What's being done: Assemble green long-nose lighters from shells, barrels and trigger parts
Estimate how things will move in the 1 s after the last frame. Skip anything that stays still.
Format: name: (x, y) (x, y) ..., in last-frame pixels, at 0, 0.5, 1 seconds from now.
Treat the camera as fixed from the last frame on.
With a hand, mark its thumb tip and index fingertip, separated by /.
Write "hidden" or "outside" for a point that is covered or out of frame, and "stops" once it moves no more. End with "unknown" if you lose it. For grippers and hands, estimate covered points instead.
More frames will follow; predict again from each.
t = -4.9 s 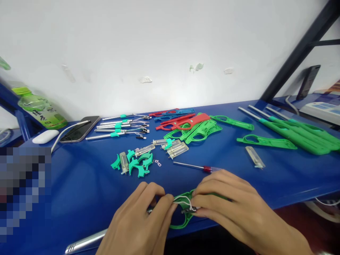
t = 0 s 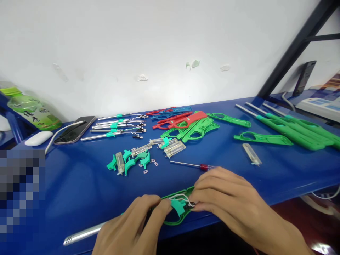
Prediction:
metal barrel with teal collar and wires: (99, 228) (99, 228) (113, 218)

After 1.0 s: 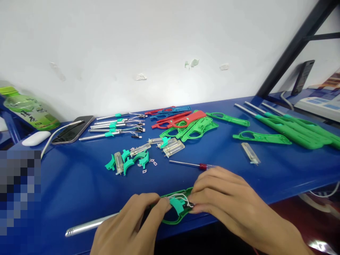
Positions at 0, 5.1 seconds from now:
teal plastic trigger: (177, 205) (170, 205)
right hand: (193, 207)/(191, 209) (199, 201)/(170, 208)

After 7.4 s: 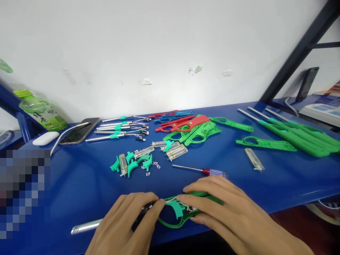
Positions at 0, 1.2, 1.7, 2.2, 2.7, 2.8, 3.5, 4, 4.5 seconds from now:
metal barrel with teal collar and wires: (98, 224) (128, 225) stops
clear plastic fuel tank: (178, 153) (186, 145) (183, 158) (179, 155) (177, 156) (177, 157) (178, 159) (182, 159) (181, 158)
small metal clip: (148, 174) hidden (158, 151) (164, 153) (164, 155) (164, 155) hidden hidden hidden
left hand: (140, 215)/(162, 204) (138, 165)/(140, 165) (153, 149)/(160, 158) (154, 154)/(166, 149) (159, 151)/(166, 152) (160, 150)/(165, 152) (163, 148)/(152, 162) (173, 146)/(157, 156) (170, 145)/(161, 153)
right hand: (195, 215)/(180, 199) (192, 145)/(184, 148) (179, 164)/(176, 159) (185, 160)/(176, 153) (188, 159)/(175, 154) (187, 159)/(174, 153) (194, 159)/(179, 162) (196, 159)/(181, 159) (195, 160)/(179, 158)

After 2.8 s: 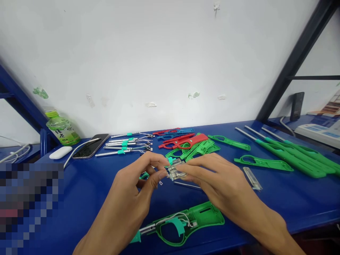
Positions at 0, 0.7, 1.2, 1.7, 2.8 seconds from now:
clear plastic fuel tank: (178, 174) (179, 176) (182, 176) (181, 175) (182, 184)
left hand: (164, 167)/(168, 169) (167, 166)/(158, 178) (175, 165)/(162, 172) (172, 163)/(165, 170) (169, 171)/(155, 201)
right hand: (187, 176)/(176, 170) (193, 176)/(180, 179) (195, 177)/(182, 176) (194, 177)/(179, 175) (204, 177)/(180, 179)

